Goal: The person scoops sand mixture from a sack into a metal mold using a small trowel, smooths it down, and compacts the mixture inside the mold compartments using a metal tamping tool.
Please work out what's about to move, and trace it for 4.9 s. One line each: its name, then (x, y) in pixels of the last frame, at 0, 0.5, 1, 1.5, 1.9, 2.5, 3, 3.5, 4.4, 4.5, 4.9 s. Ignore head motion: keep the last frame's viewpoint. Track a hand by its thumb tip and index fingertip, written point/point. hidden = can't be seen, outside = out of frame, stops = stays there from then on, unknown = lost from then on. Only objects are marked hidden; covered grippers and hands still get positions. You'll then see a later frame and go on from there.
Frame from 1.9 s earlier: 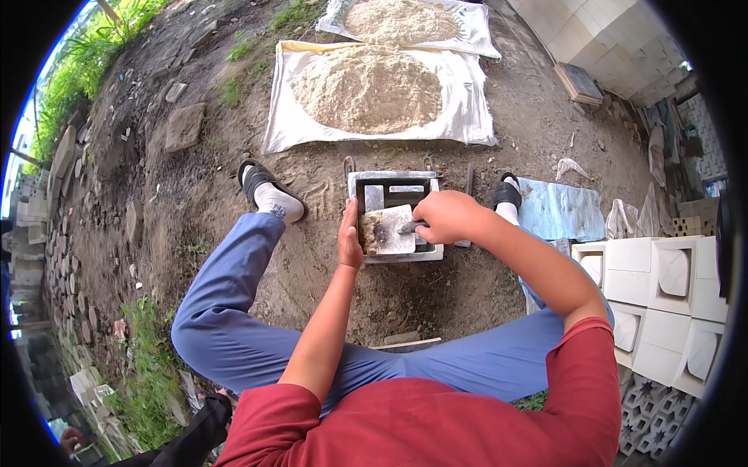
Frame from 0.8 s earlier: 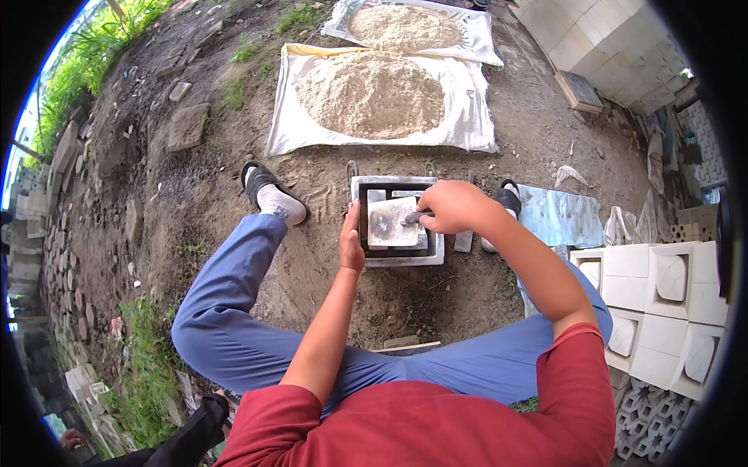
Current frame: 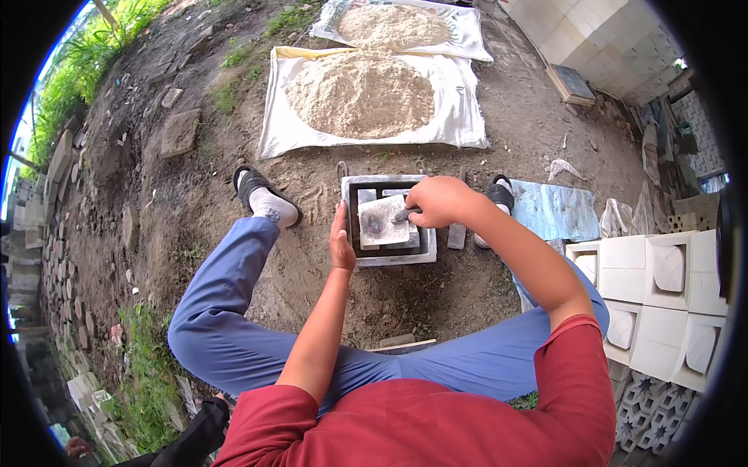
small metal trowel with wide square blade: (390, 219) (393, 221) (411, 141) (393, 130) stops
narrow metal tamping tool with flat head: (457, 230) (457, 230) (457, 230) (457, 230) (459, 218) (455, 200) (449, 165) (363, 172) (355, 180) (356, 177) (358, 174)
right hand: (417, 217)/(415, 210) (425, 216)/(421, 207) (428, 153)/(430, 150) (400, 131)/(403, 133) (458, 180)/(466, 179) (453, 189)/(462, 186) (458, 135)/(456, 157) (372, 132)/(372, 162) (338, 163)/(346, 185) (343, 154)/(351, 178) (342, 152)/(351, 176)

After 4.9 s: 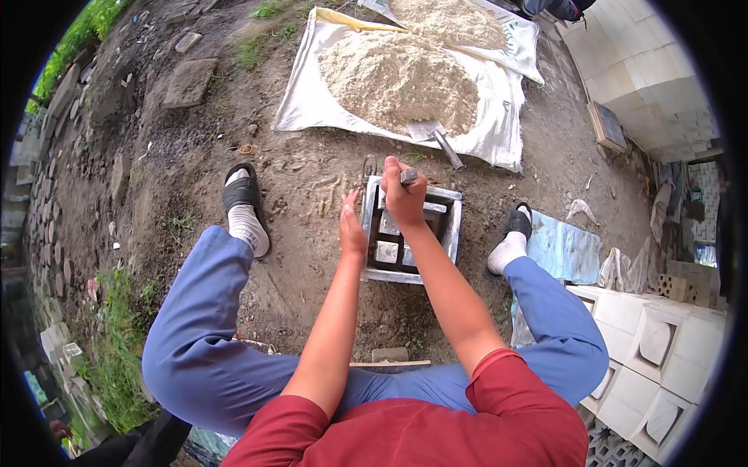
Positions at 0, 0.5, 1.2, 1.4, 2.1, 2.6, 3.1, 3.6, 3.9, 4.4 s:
narrow metal tamping tool with flat head: (400, 187) (404, 186) (383, 204) (397, 196) (401, 195) (411, 200) (408, 200) (406, 207) (407, 201) (406, 197)
right hand: (389, 158)/(391, 188) (390, 156)/(389, 185) (364, 184)/(372, 203) (372, 174)/(380, 197) (384, 162)/(386, 195) (407, 158)/(404, 190) (392, 170)/(392, 198) (389, 178)/(389, 204) (390, 165)/(392, 195) (390, 160)/(392, 190)

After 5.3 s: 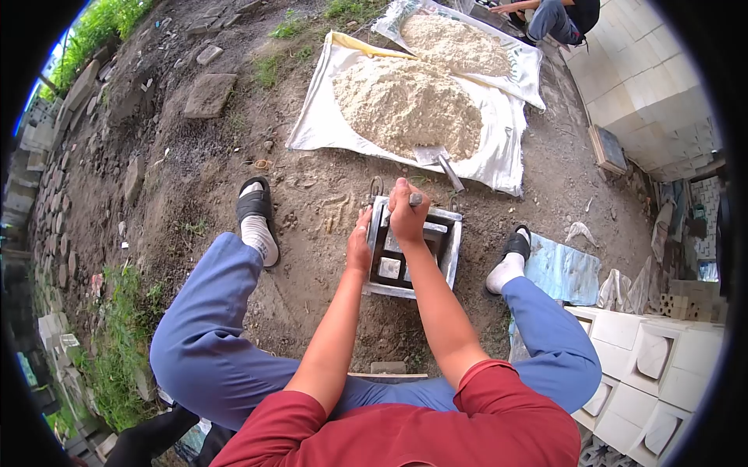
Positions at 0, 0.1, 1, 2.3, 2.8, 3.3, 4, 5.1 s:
narrow metal tamping tool with flat head: (407, 204) (408, 207) (401, 208) (409, 211) (401, 213) (398, 217) (407, 208) (404, 229)
right hand: (403, 178)/(400, 205) (400, 183)/(398, 207) (388, 186)/(391, 211) (401, 188)/(400, 212) (391, 189)/(392, 214) (385, 196)/(387, 218) (398, 186)/(395, 213) (396, 204)/(392, 229)

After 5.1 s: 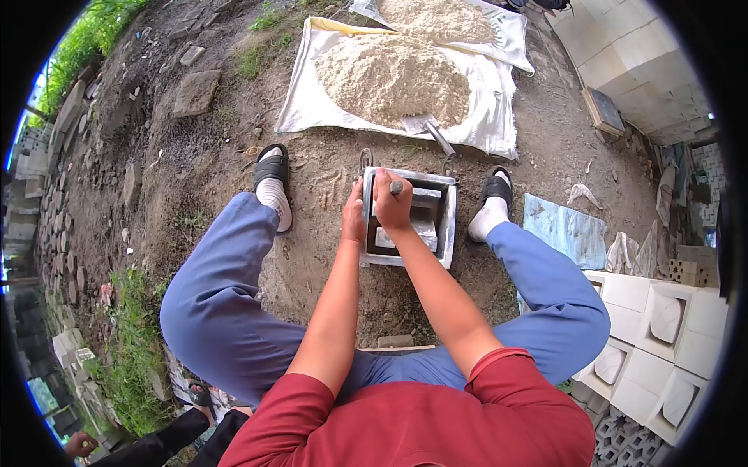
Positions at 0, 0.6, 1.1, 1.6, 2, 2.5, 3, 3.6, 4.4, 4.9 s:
narrow metal tamping tool with flat head: (393, 193) (375, 183) (389, 180) (393, 180) (391, 175) (390, 183) (385, 188) (392, 173) (391, 181) (396, 175)
left hand: (358, 194)/(367, 177) (359, 194)/(365, 182) (360, 196)/(366, 178) (360, 196)/(366, 179) (359, 194)/(365, 177) (359, 194)/(367, 178) (359, 193)/(368, 178) (348, 193)/(363, 192) stops
right hand: (381, 168)/(380, 194) (362, 161)/(367, 182) (372, 161)/(376, 184) (379, 159)/(382, 185) (377, 155)/(380, 179) (376, 160)/(376, 182) (370, 166)/(370, 191) (377, 149)/(379, 178) (374, 160)/(379, 180) (384, 152)/(383, 175)

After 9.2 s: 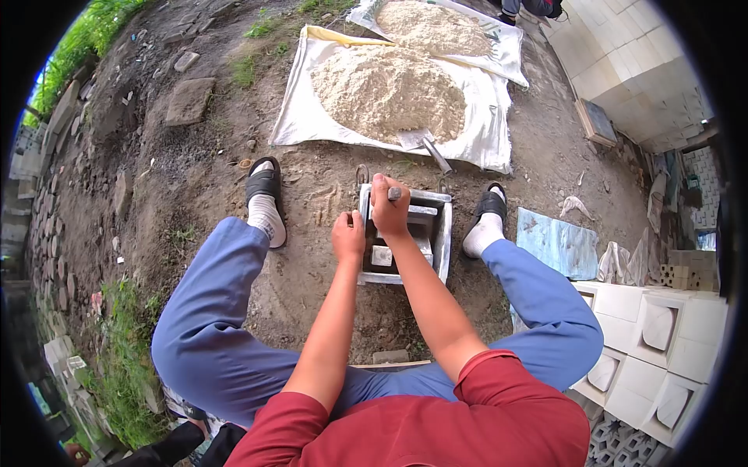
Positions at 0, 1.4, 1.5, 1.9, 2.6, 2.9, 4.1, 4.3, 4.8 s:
narrow metal tamping tool with flat head: (390, 198) (382, 192) (388, 187) (392, 192) (401, 214) (411, 220) (431, 219) (430, 220) (501, 203)
left hand: (355, 211)/(352, 218) (356, 210)/(354, 217) (356, 210)/(354, 217) (355, 213)/(353, 219) (355, 211)/(354, 218) (356, 211)/(353, 219) (355, 211)/(353, 218) (355, 211)/(352, 217) (371, 212)/(358, 201)
right hand: (377, 175)/(377, 198) (367, 171)/(374, 193) (371, 166)/(375, 191) (378, 172)/(379, 194) (388, 192)/(390, 218) (416, 191)/(413, 218) (482, 187)/(471, 208) (489, 196)/(478, 214) (546, 227)/(536, 233)

